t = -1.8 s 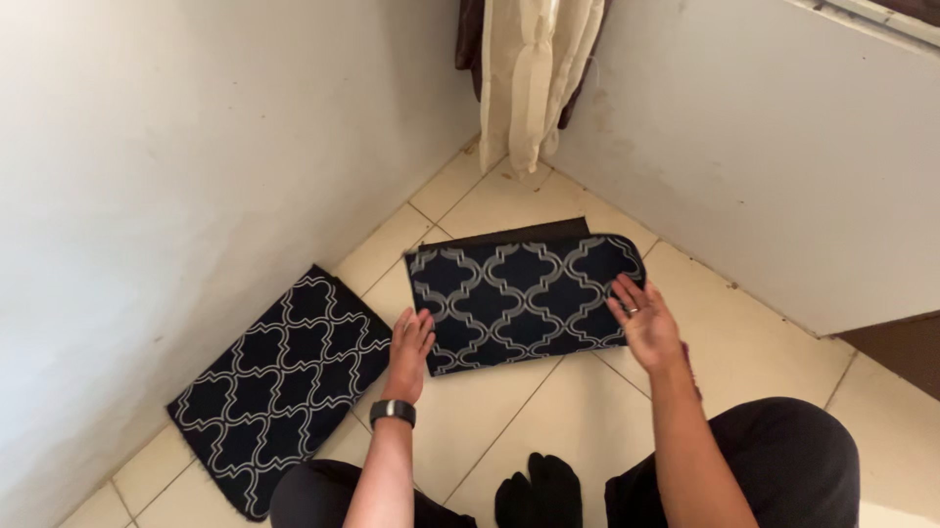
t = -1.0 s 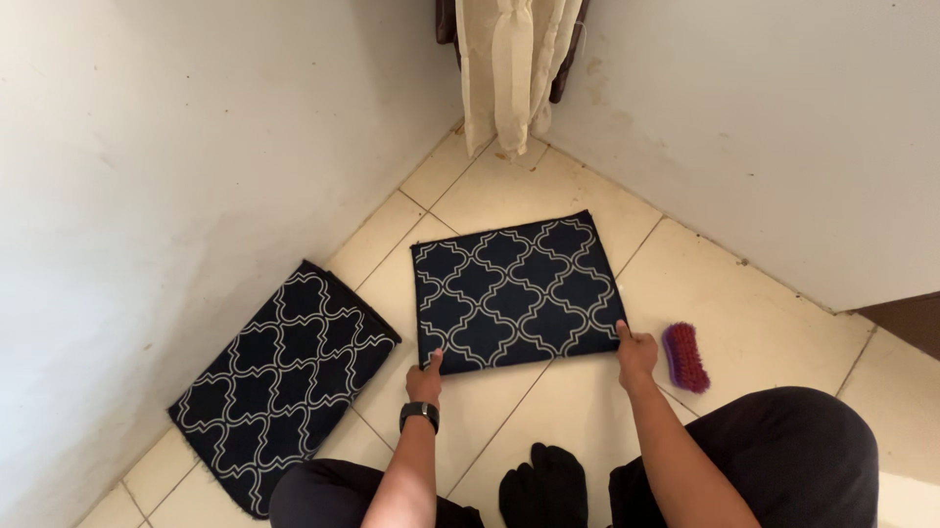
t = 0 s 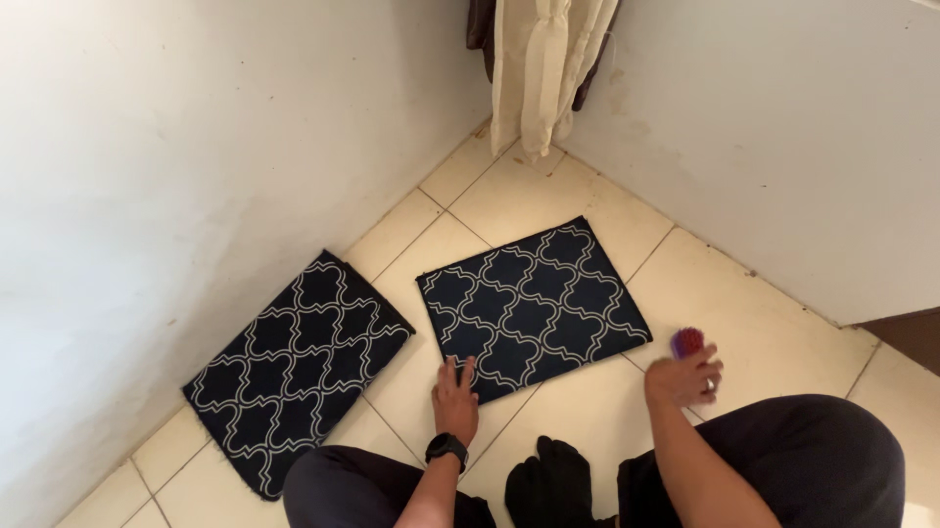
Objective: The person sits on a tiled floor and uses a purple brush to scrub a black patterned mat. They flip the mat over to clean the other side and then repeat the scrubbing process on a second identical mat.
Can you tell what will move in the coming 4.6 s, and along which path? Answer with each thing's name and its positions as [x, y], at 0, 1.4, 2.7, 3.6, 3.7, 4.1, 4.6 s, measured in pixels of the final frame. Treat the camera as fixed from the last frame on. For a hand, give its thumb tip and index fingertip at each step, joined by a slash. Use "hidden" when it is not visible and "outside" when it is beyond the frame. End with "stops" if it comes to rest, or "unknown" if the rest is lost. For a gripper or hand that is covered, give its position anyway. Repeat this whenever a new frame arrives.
purple scrub brush: [689, 352] [550, 314] [575, 292] [546, 326] [604, 287] [465, 354] [448, 346]
left hand: [472, 396]/[468, 360] [502, 383]/[466, 353] [510, 400]/[468, 356] stops
right hand: [670, 358]/[719, 344] [572, 320]/[561, 324] [574, 312]/[580, 283] [558, 345]/[561, 331] [597, 304]/[611, 277] [478, 372]/[475, 344] [461, 370]/[450, 339]

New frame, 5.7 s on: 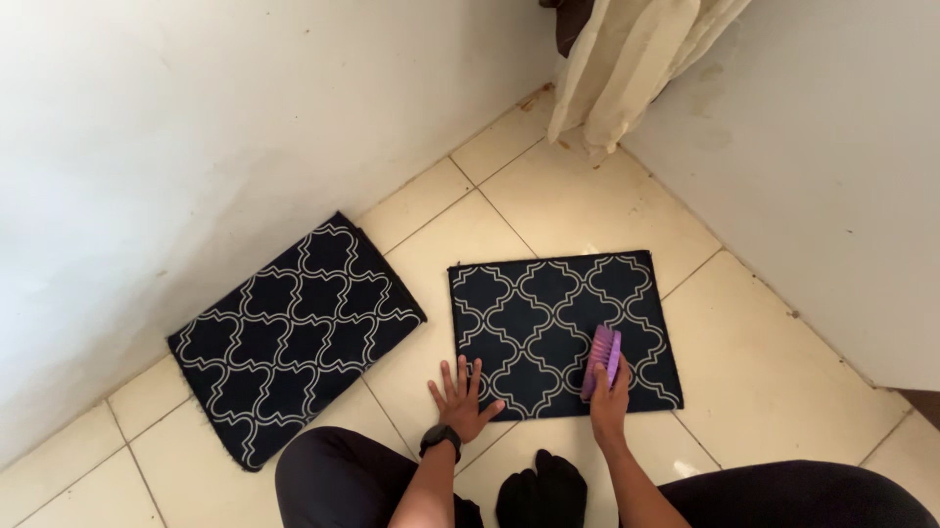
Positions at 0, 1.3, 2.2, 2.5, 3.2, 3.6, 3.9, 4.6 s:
purple scrub brush: [602, 362] [640, 302] [464, 312] [589, 297] [646, 296] [506, 330] [645, 284] [681, 295]
left hand: [504, 404]/[477, 362] [510, 407]/[458, 359] stops
right hand: [600, 366]/[616, 352] [619, 306]/[659, 294] [464, 332]/[470, 300] [568, 310]/[603, 289] [638, 307]/[658, 280] [514, 347]/[513, 312] [634, 299]/[655, 275] [664, 308]/[697, 289]

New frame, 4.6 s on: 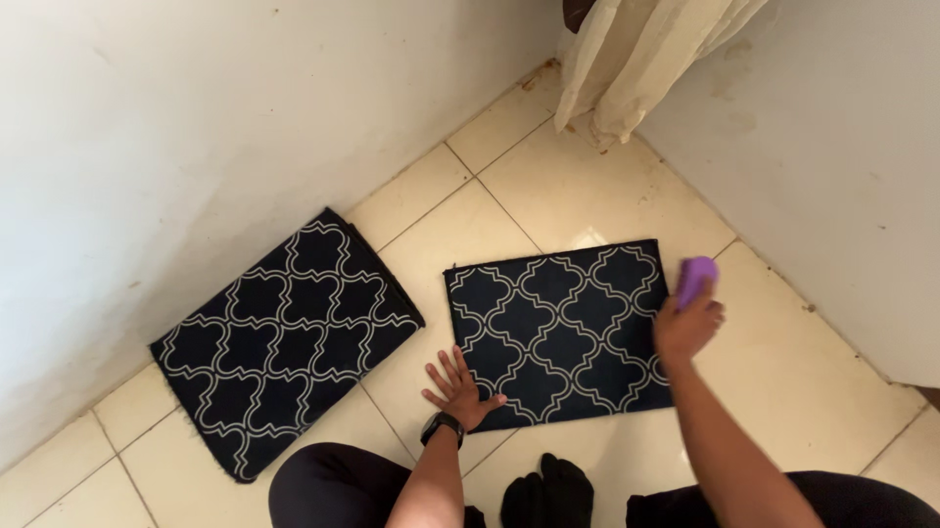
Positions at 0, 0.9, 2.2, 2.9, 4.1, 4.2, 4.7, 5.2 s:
purple scrub brush: [693, 285] [513, 361] [578, 369] [657, 382] [581, 379] [609, 372] [587, 382] [490, 384]
left hand: [509, 400]/[453, 350] [504, 397]/[449, 348] [503, 399]/[448, 349] [503, 394]/[448, 346] [458, 363]/[454, 344] [466, 367]/[455, 343] [477, 388]/[458, 350] [488, 412]/[456, 350]
right hand: [674, 299]/[710, 278] [523, 369]/[516, 346] [576, 384]/[592, 380] [637, 399]/[668, 369] [564, 389]/[589, 362] [579, 389]/[609, 363] [574, 394]/[602, 363] [486, 405]/[501, 366]

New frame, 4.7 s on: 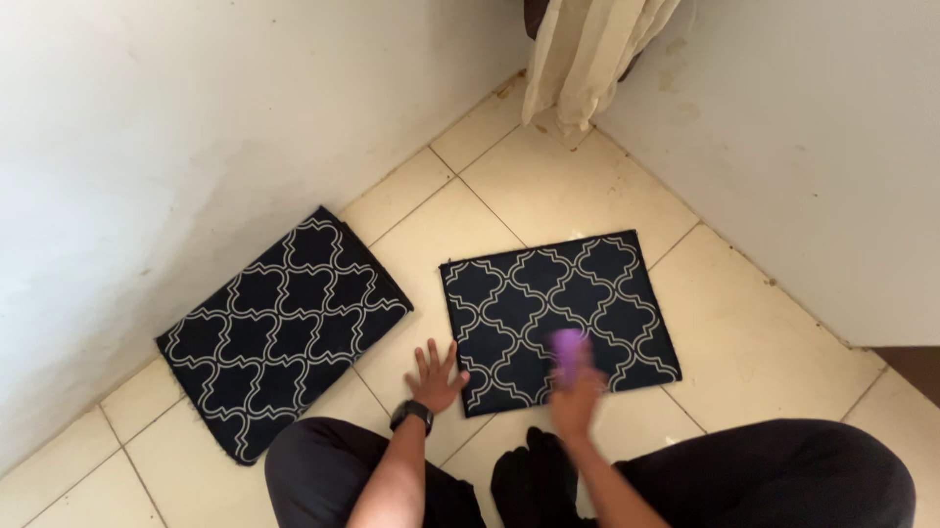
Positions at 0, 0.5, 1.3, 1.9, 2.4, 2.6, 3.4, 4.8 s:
black patterned mat: [558, 323] [558, 323] [558, 323] [558, 323] [558, 323] [558, 323] [565, 317] [532, 284]
purple scrub brush: [570, 358] [482, 364] [547, 304] [545, 281] [444, 322] [605, 302] [700, 402] [700, 402]
left hand: [473, 375]/[454, 342] [483, 398]/[452, 342] [492, 401]/[455, 349] [493, 403]/[455, 351] [491, 407]/[459, 359] [487, 405]/[451, 352] [481, 384]/[449, 381] [474, 366]/[444, 336]
right hand: [560, 371]/[584, 341] [480, 386]/[492, 349] [538, 324]/[563, 294] [537, 293]/[554, 275] [449, 341]/[457, 307] [586, 311]/[609, 298] [631, 369]/[608, 382] [647, 370]/[677, 349]

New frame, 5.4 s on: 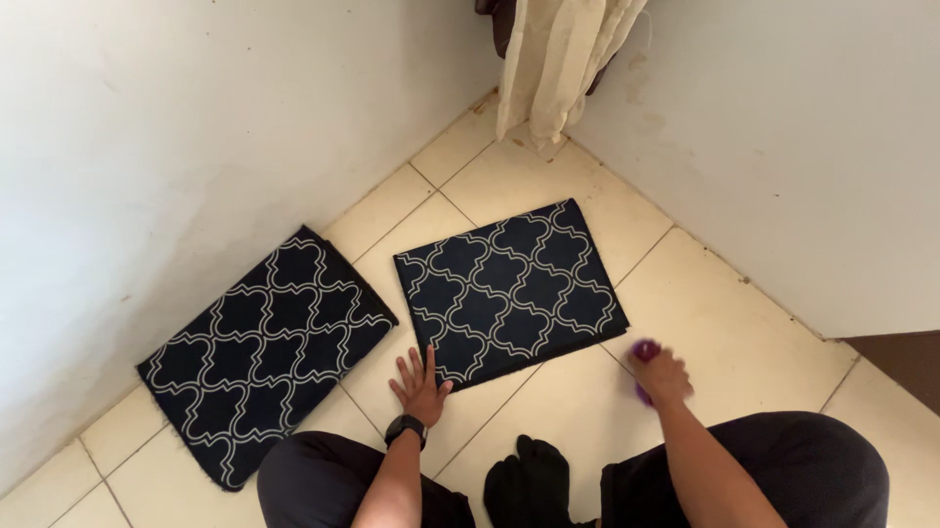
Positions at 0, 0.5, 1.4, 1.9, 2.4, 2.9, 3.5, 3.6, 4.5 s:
purple scrub brush: [649, 368] [643, 342] [558, 315] [540, 316] [576, 308] [602, 290] [588, 278] [534, 297] [553, 262]
left hand: [455, 378]/[430, 346] [462, 376]/[422, 346] [475, 383]/[438, 345] [477, 388]/[441, 350] [480, 392]/[442, 353] stops
right hand: [628, 357]/[662, 358] [622, 362]/[659, 365] [552, 336]/[571, 301] [536, 336]/[548, 312] [560, 319]/[583, 300] [587, 306]/[623, 293] [571, 297]/[592, 271] [533, 321]/[550, 293] [547, 282]/[565, 258]

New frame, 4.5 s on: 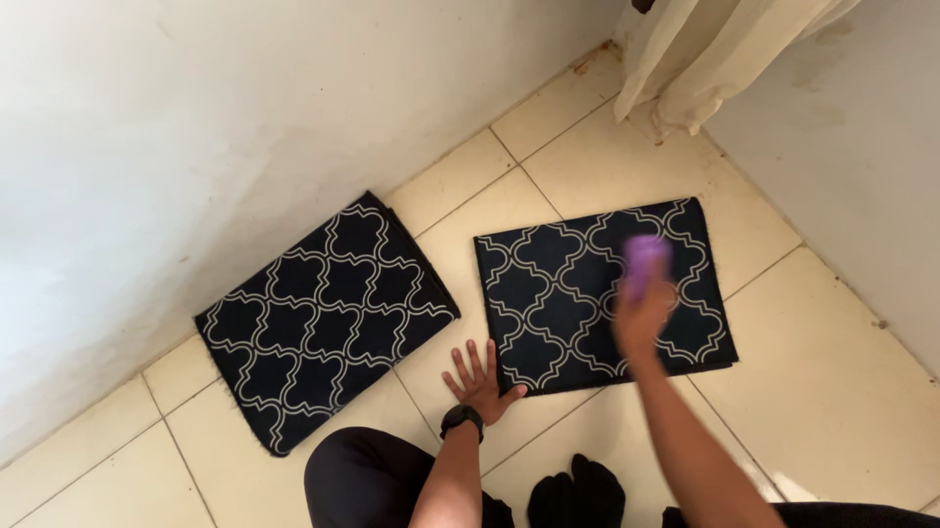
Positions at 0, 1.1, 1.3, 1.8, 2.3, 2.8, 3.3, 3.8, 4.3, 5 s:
black patterned mat: [604, 296] [604, 296] [604, 296] [604, 296] [604, 296] [604, 296] [604, 296] [604, 296] [633, 331] [590, 321]
purple scrub brush: [645, 265] [583, 245] [561, 256] [667, 248] [626, 275] [552, 338] [610, 364] [771, 429] [760, 450] [760, 450]
left hand: [528, 391]/[488, 345] [530, 395]/[491, 346] [532, 395]/[494, 344] [529, 393]/[491, 344] [526, 391]/[488, 342] [520, 390]/[483, 340] [522, 387]/[485, 337] [519, 383]/[488, 335] [607, 442]/[551, 415] [511, 402]/[481, 366]
right hand: [628, 282]/[655, 258] [568, 258]/[599, 233] [546, 277]/[571, 242] [657, 262]/[659, 260] [627, 300]/[615, 268] [555, 363]/[548, 333] [619, 373]/[622, 341] [715, 408]/[764, 399] [638, 392]/[664, 381] [699, 383]/[749, 373]

